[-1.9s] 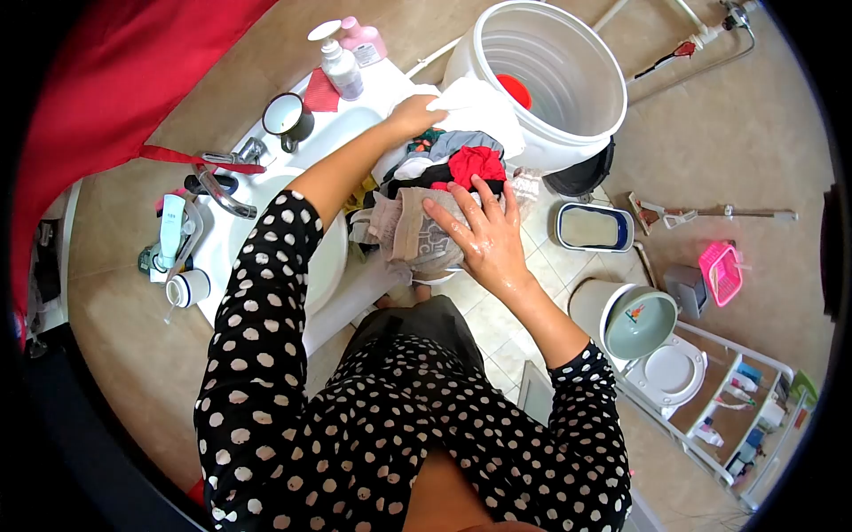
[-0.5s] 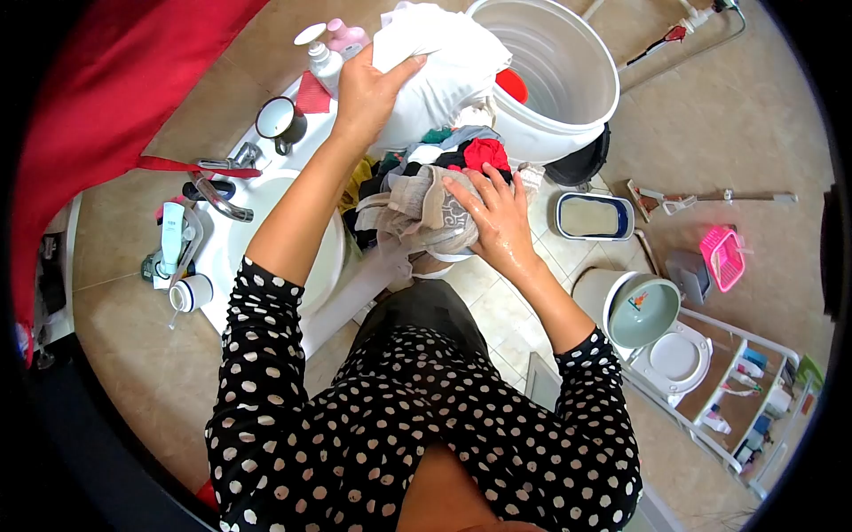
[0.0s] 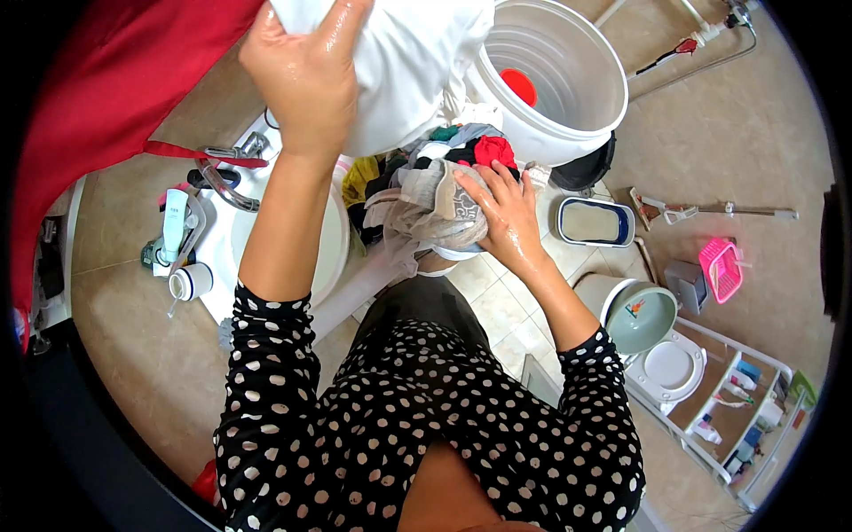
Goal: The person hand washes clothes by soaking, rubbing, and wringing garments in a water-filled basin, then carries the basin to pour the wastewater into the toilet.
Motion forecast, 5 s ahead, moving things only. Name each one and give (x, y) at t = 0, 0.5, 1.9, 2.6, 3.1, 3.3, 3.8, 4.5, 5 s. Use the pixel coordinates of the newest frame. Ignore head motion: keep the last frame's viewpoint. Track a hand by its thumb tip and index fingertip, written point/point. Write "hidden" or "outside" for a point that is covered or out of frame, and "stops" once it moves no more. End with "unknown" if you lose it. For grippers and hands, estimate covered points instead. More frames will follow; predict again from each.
large white garment: (399, 64) (301, 109) (286, 238) (279, 252) (283, 240) (258, 259) (282, 267) (295, 246) (266, 263)
pile of mixed clothes: (437, 197) (438, 183) (457, 172) stops
left hand: outside (233, 50)/(197, 23) (304, 232)/(293, 225) (312, 274)/(285, 240) (279, 246)/(267, 233) (281, 254)/(274, 243) (255, 249)/(253, 258) (293, 244)/(276, 231) (281, 239)/(279, 240)
right hand: (476, 223)/(459, 174) (462, 199)/(444, 145) (306, 243)/(285, 219) (306, 228)/(294, 207) (284, 231)/(288, 209) (277, 212)/(266, 233) (277, 238)/(281, 241) (299, 221)/(288, 205) (298, 200)/(279, 221)

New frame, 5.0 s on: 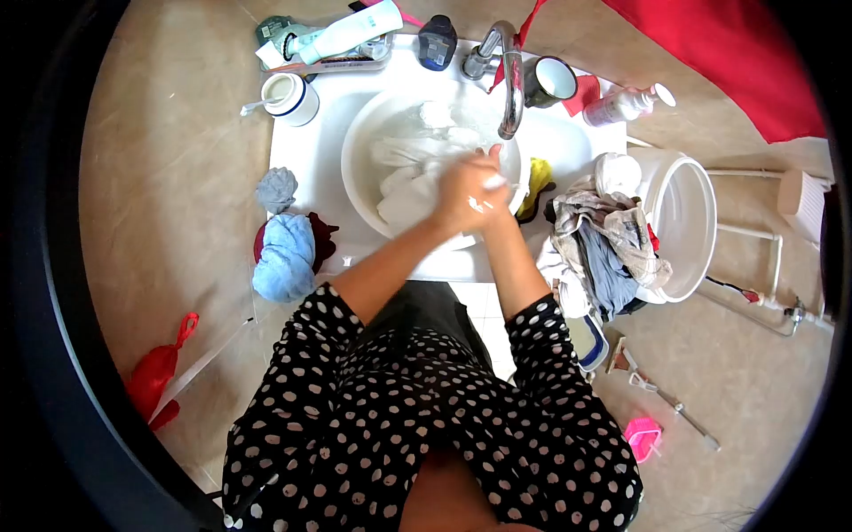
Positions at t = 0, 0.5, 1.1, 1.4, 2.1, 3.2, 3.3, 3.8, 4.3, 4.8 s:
large white garment: (426, 173) (446, 192) (443, 186) (454, 179) (438, 176) (450, 168) (448, 189) (432, 156) (437, 168) (449, 171)
left hand: (505, 186)/(495, 181) (437, 166)/(422, 130) (453, 172)/(432, 165) (531, 204)/(503, 200) (411, 201)/(416, 159) (490, 177)/(463, 132) (441, 130)/(409, 110) (416, 220)/(423, 179) (445, 195)/(444, 181) (430, 174)/(423, 158)
right hand: (498, 152)/(461, 148) (470, 183)/(484, 161) (452, 174)/(455, 169) (498, 150)/(469, 147) (448, 186)/(471, 146) (477, 173)/(454, 171) (480, 178)/(469, 185) (455, 201)/(463, 162) (476, 166)/(461, 165) (497, 158)/(472, 160)

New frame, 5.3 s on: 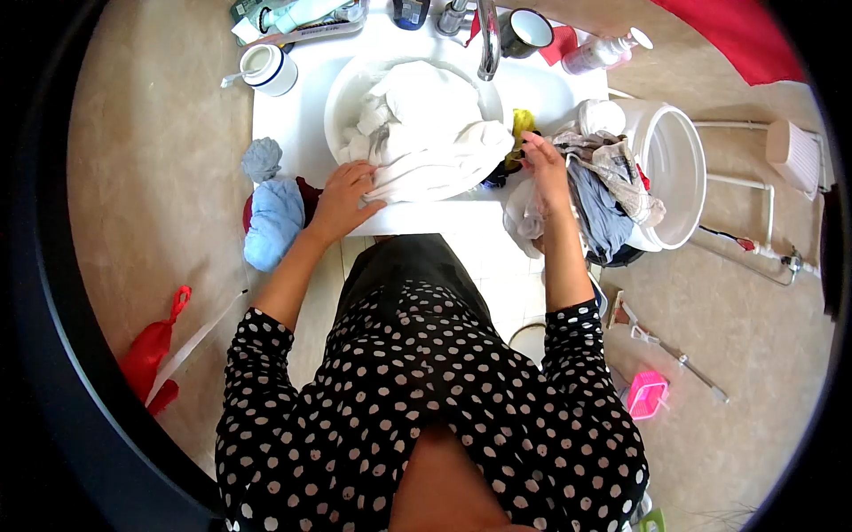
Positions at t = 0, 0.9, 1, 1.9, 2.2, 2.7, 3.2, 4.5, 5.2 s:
large white garment: (423, 136) (431, 129) (429, 131) (433, 144) (423, 143) (434, 150) (424, 145) (420, 133) (412, 148)
left hand: (377, 203)/(371, 188) (349, 173)/(335, 170) (360, 194)/(344, 189) (440, 233)/(441, 225) (449, 161)/(440, 155) (417, 72)/(422, 69) (419, 137)/(415, 145) (351, 68)/(351, 72) (398, 116)/(382, 82)
right hand: (528, 144)/(523, 133) (577, 117)/(561, 107) (563, 131)/(548, 128) (521, 143)/(511, 140) (495, 145)/(484, 144) (486, 148)/(474, 145) (468, 156)/(463, 150) (508, 95)/(507, 83) (439, 101)/(426, 76)

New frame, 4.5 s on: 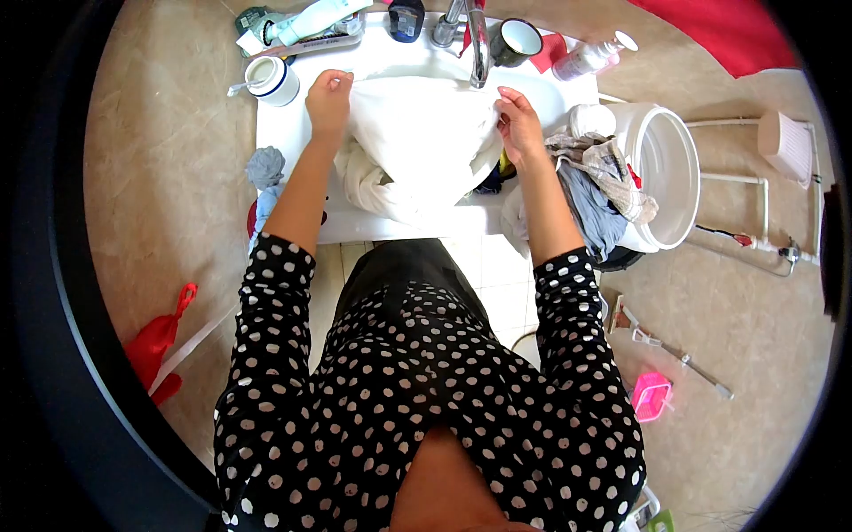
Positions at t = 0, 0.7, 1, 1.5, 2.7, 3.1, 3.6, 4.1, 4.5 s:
large white garment: (417, 140) (410, 156) (408, 161) (409, 143) (408, 144) (415, 141) (410, 160) (424, 156) (413, 159)
left hand: (351, 79)/(351, 83) (396, 125)/(380, 93) (390, 118)/(384, 100) (489, 136)/(480, 134) (480, 135)/(472, 127) (410, 104)/(397, 83) (410, 122)/(400, 117) (389, 140)/(388, 136) (415, 160)/(398, 141)
right hand: (499, 102)/(499, 91) (435, 110)/(422, 87) (428, 104)/(420, 87) (456, 104)/(428, 108) (452, 96)/(425, 107) (440, 121)/(450, 117) (424, 119)/(429, 107) (452, 141)/(466, 130) (421, 150)/(424, 128)

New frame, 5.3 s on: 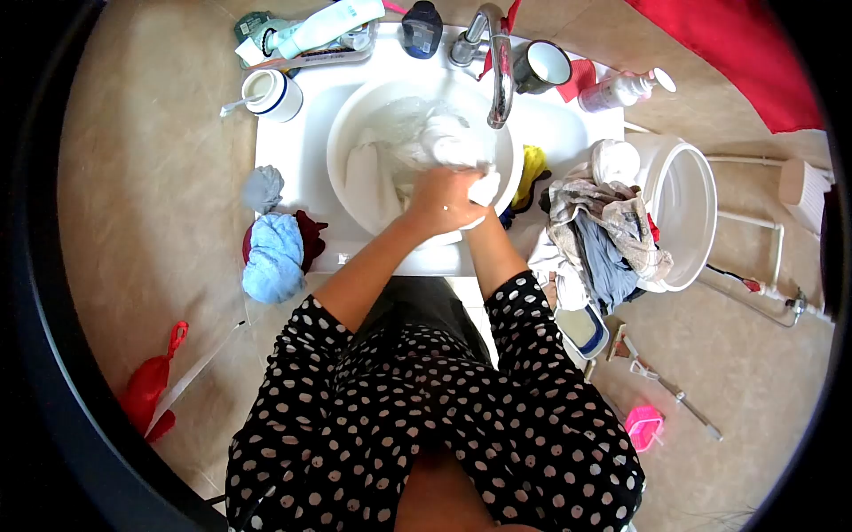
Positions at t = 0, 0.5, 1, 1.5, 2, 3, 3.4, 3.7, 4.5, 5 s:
large white garment: (423, 170) (423, 180) (420, 185) (417, 182) (401, 96) (438, 177) (408, 220) (414, 182) (419, 198) (371, 230)
left hand: (481, 203)/(479, 177) (383, 155)/(375, 140) (416, 179)/(405, 153) (394, 159)/(389, 143) (369, 68)/(385, 23) (413, 230)/(377, 166) (447, 187)/(411, 132) (377, 143)/(393, 106) (390, 186)/(399, 143) (340, 220)/(345, 188)
right hand: (462, 140)/(427, 143) (469, 169)/(484, 158) (437, 171)/(442, 152) (441, 159)/(443, 138) (424, 201)/(470, 133) (456, 173)/(451, 148) (463, 313)/(430, 231) (508, 190)/(475, 167) (463, 153)/(431, 139) (423, 235)/(406, 222)

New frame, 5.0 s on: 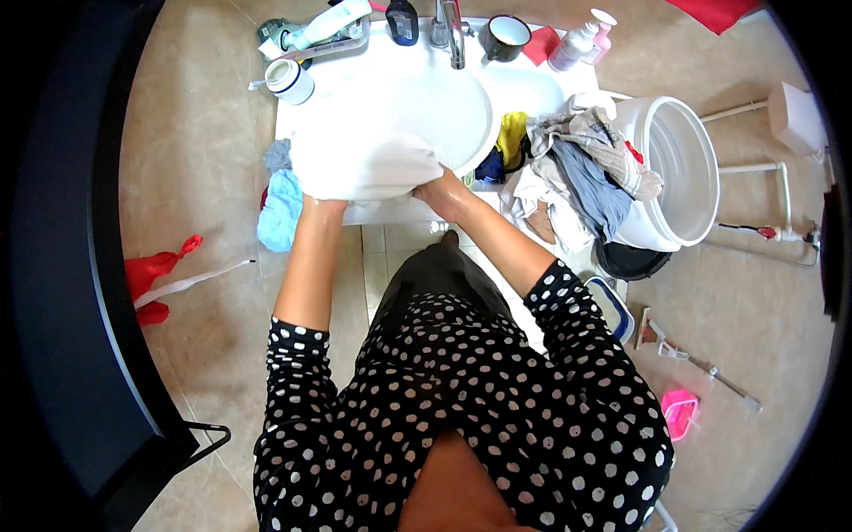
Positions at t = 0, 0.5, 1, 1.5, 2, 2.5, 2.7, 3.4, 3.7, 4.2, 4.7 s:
large white garment: (363, 153) (332, 207) (335, 204) (344, 198) (354, 205) (333, 215) stops
small off-white garment: (591, 105) (591, 105) (591, 105) (591, 105) (591, 105) (591, 105) (591, 105) (616, 97) (628, 90) (675, 67) (642, 5)
pile of mixed clothes: (583, 174) (583, 174) (583, 174) (583, 174) (583, 174) (583, 174) (583, 174) (592, 183) (584, 179) (581, 182) (550, 204)
left hand: (333, 123)/(339, 105) (292, 200)/(306, 184) (303, 212)/(310, 196) (343, 206)/(344, 182) (349, 203)/(348, 179) (495, 176)/(489, 128) (589, 181)/(597, 115) (585, 172)/(607, 137) (581, 166)/(602, 133) (577, 154)/(592, 122) (557, 160)/(559, 140)
right hand: (407, 156)/(397, 157) (366, 237)/(373, 191) (343, 227)/(358, 203) (348, 208)/(371, 182) (529, 155)/(530, 135) (623, 132)/(628, 97) (610, 128)/(600, 86) (632, 96)/(632, 80) (641, 90)/(636, 70) (685, 65)/(692, 46) (688, 2)/outside

